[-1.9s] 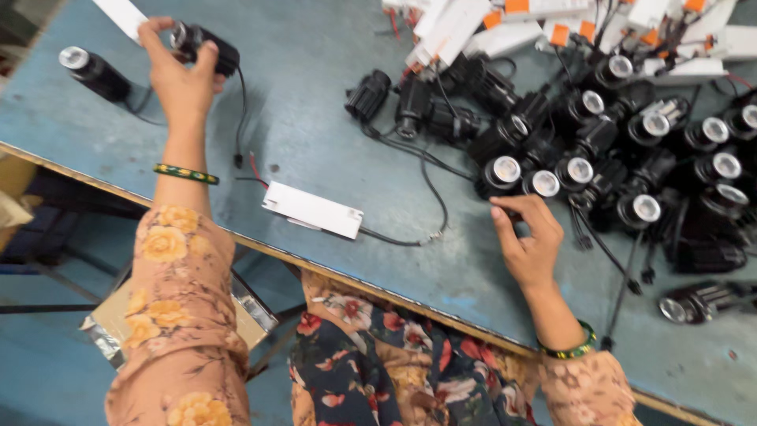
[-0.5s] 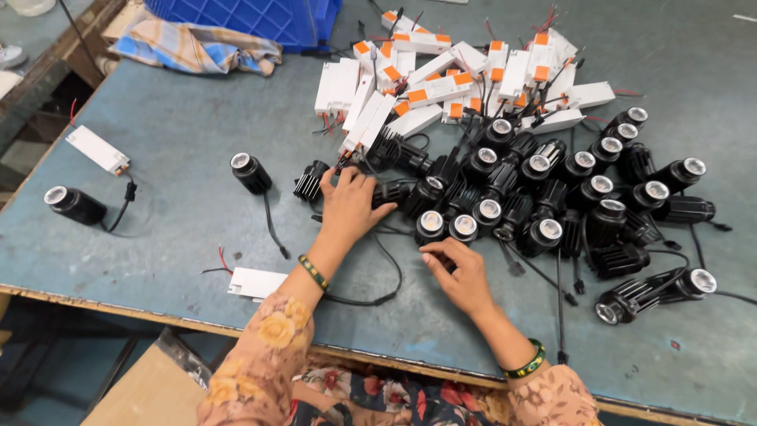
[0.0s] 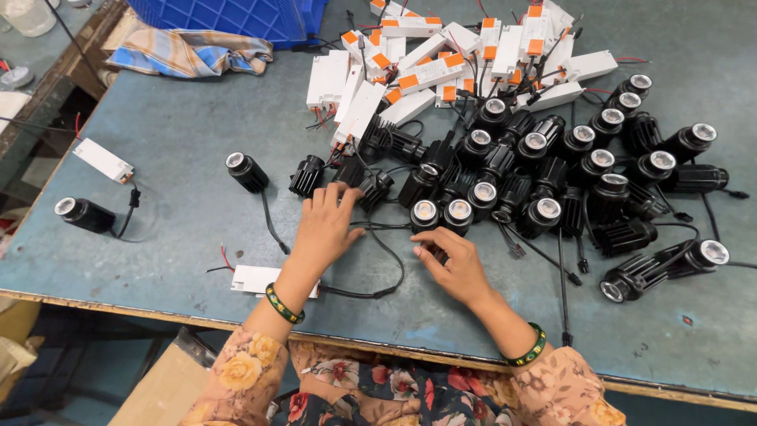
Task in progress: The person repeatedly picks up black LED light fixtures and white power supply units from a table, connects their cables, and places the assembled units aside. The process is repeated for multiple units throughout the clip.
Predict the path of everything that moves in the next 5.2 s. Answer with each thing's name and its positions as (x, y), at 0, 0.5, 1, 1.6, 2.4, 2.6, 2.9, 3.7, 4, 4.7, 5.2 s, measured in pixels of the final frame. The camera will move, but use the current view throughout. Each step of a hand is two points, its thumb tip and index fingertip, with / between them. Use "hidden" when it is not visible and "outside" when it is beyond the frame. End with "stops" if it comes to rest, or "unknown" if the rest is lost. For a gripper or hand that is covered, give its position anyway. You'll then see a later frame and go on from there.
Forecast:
black LED spotlight fixture: (374, 191) (383, 192) (371, 193) (132, 164) (153, 162) (144, 161) (143, 171) stops
white power supply unit: (270, 282) (270, 282) (270, 282) (269, 261) (258, 250) (258, 250) (258, 246) (181, 201) (174, 192) (164, 199) (164, 199)
left hand: (358, 234)/(356, 196) (369, 192)/(368, 188) (376, 211)/(369, 162) (151, 161)/(93, 156) (170, 169)/(141, 152) (173, 161)/(123, 146) (268, 253)/(245, 221) (195, 201)/(182, 187) (186, 190)/(175, 175) (231, 242)/(234, 226) (248, 246)/(261, 235)
right hand: (418, 251)/(416, 240) (417, 253)/(415, 241) (418, 251)/(417, 240) (416, 256)/(414, 246) (419, 250)/(417, 242) (418, 249)/(418, 242) (415, 252)/(415, 245) (414, 259)/(412, 250) (416, 259)/(416, 250) (413, 262)/(414, 255) (409, 266)/(410, 258)

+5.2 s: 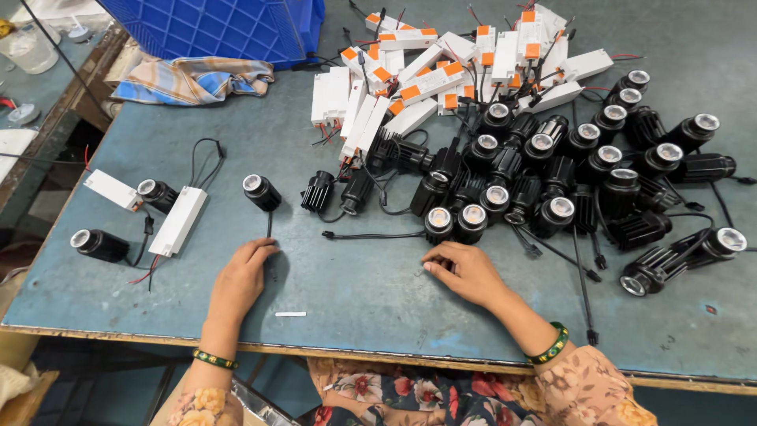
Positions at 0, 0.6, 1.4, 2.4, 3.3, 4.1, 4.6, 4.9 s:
black LED spotlight fixture: (261, 193) (302, 268) (313, 267) stops
white power supply unit: hidden hidden (386, 128) (477, 255) (484, 261) stops
left hand: (264, 261)/(276, 250) (369, 285)/(370, 273) (378, 295)/(376, 286) (374, 291)/(375, 284) (381, 304)/(379, 291) stops
right hand: (426, 267)/(425, 260) (429, 264)/(426, 259) (370, 134)/(364, 124) (408, 301)/(394, 276) (407, 307)/(407, 292) (405, 308)/(404, 294) (402, 312)/(407, 297) (403, 315)/(407, 301)

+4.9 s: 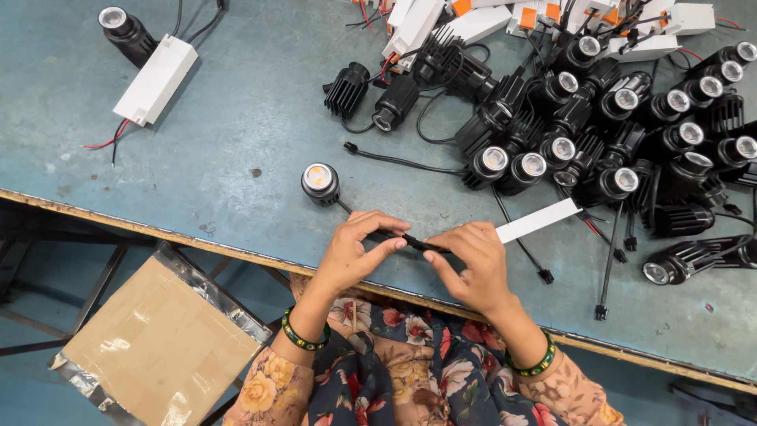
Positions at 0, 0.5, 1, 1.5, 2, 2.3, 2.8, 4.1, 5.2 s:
black LED spotlight fixture: (321, 183) (321, 183) (321, 183) (321, 183) (321, 183) (321, 183) (321, 183) (324, 178) (409, 254)
white power supply unit: (537, 220) (537, 220) (537, 220) (537, 220) (537, 220) (537, 220) (541, 218) (534, 218) (431, 197)
left hand: (402, 244)/(402, 229) (402, 242)/(402, 232) (402, 241)/(404, 230) (400, 236)/(401, 228) (378, 224)/(366, 208) (334, 200)/(278, 181) (340, 196)/(296, 169) (342, 198)/(305, 173) (428, 291)/(405, 240)
right hand: (424, 256)/(431, 243) (421, 246)/(426, 238) (419, 244)/(425, 237) (421, 245)/(426, 236) (447, 249)/(449, 233) (530, 239)/(526, 216) (516, 237)/(532, 215) (514, 237)/(529, 208) (447, 238)/(446, 206)

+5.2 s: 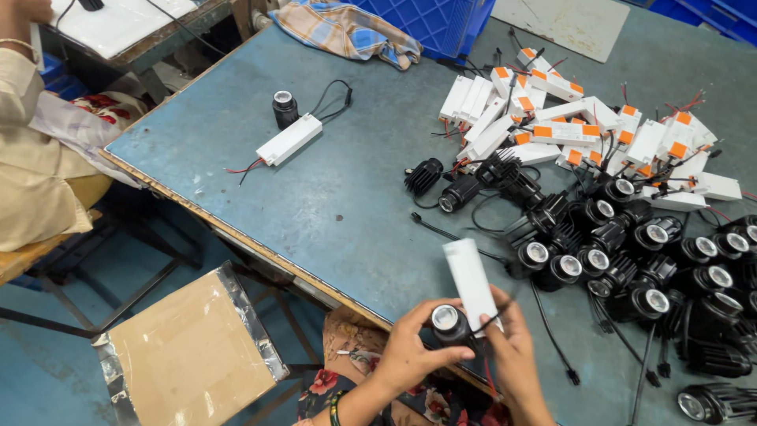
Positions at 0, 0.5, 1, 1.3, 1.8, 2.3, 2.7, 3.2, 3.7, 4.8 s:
black LED spotlight fixture: (448, 324) (422, 302) (316, 218) (218, 169) (239, 112) (208, 126) (225, 129) stops
white power supply unit: (472, 285) (439, 284) (328, 207) (224, 166) (245, 97) (268, 95) stops
black LED spotlight fixture: (423, 176) (423, 176) (423, 176) (423, 176) (423, 176) (423, 176) (423, 176) (423, 176) (422, 194) (409, 192)
left hand: (467, 353)/(455, 303) (438, 324)/(437, 288) (332, 220)/(323, 201) (227, 158)/(216, 158) (249, 111)/(230, 100) (230, 124)/(196, 113) (247, 133)/(189, 112) (432, 184)/(424, 144) (428, 199)/(422, 176) (490, 159)/(476, 133)
right hand: (486, 319)/(489, 291) (465, 321)/(461, 294) (449, 329)/(455, 299) (447, 332)/(456, 302) (446, 340)/(461, 311) (443, 343)/(453, 320) (442, 337)/(447, 314) (444, 324)/(447, 307) (455, 332)/(457, 320) (441, 332)/(444, 323)

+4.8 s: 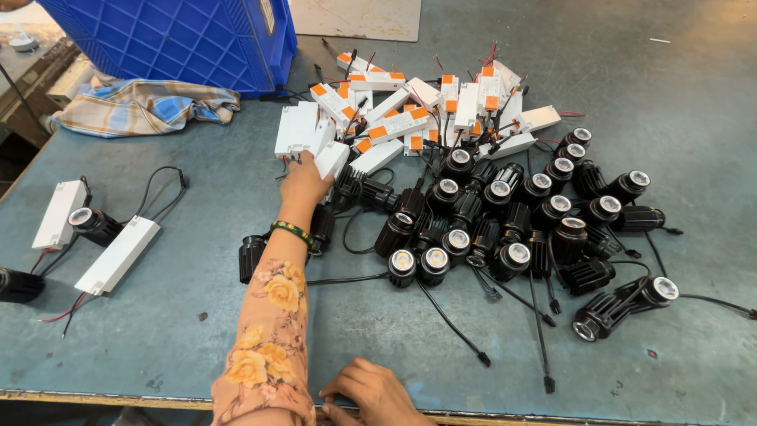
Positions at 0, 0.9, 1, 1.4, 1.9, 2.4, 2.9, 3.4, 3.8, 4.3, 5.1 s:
black LED spotlight fixture: (252, 259) (252, 259) (252, 259) (252, 259) (252, 259) (252, 259) (246, 255) (216, 299) (181, 305) (239, 312) (239, 312)
white and orange power supply unit: (319, 140) (368, 399) (372, 394) (341, 388) (405, 411) (464, 324) (420, 307) stops
white and orange power supply unit: (330, 162) (392, 340) (398, 334) (472, 330) (478, 332) stops
left hand: (332, 178)/(307, 159) (374, 407)/(368, 374) (377, 409)/(378, 378) (342, 396)/(355, 374) outside/(410, 385) (345, 330)/(341, 313) (262, 239)/(262, 231) (257, 287)/(261, 280) (225, 292)/(235, 290) (294, 261)/(288, 251) (342, 361)/(344, 345)
right hand: (330, 409)/(331, 395) (382, 363)/(378, 325) (396, 349)/(387, 328) (467, 349)/(467, 311) (407, 326)/(385, 309) (418, 345)/(379, 337) (365, 390)/(349, 376) (373, 387)/(358, 383) (391, 366)/(379, 355) (389, 368)/(375, 351) (375, 366)/(375, 350)

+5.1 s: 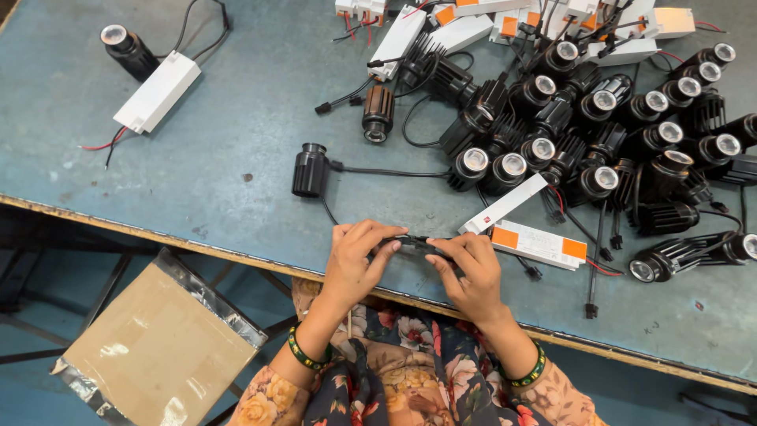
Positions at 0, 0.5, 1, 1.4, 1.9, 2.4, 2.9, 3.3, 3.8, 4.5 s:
black LED spotlight fixture: (310, 170) (310, 170) (310, 170) (310, 170) (310, 170) (310, 170) (310, 170) (309, 178) (41, 95) (136, 138)
white and orange power supply unit: (505, 204) (505, 204) (505, 204) (505, 204) (505, 204) (505, 204) (505, 204) (505, 204) (347, 186) (289, 170)
left hand: (398, 246)/(402, 232) (403, 257)/(402, 238) (406, 263)/(404, 247) (405, 264)/(404, 251) (399, 265)/(401, 249) (411, 263)/(399, 257) (368, 247)/(326, 194) (331, 186)/(298, 157) (101, 105)/(27, 79) (170, 146)/(119, 127)
right hand: (429, 257)/(433, 242) (429, 259)/(432, 247) (432, 257)/(435, 259) (427, 260)/(432, 256) (424, 263)/(427, 254) (427, 259)/(428, 256) (417, 268)/(418, 259) (405, 282)/(402, 266) (421, 276)/(429, 242) (421, 272)/(426, 242)

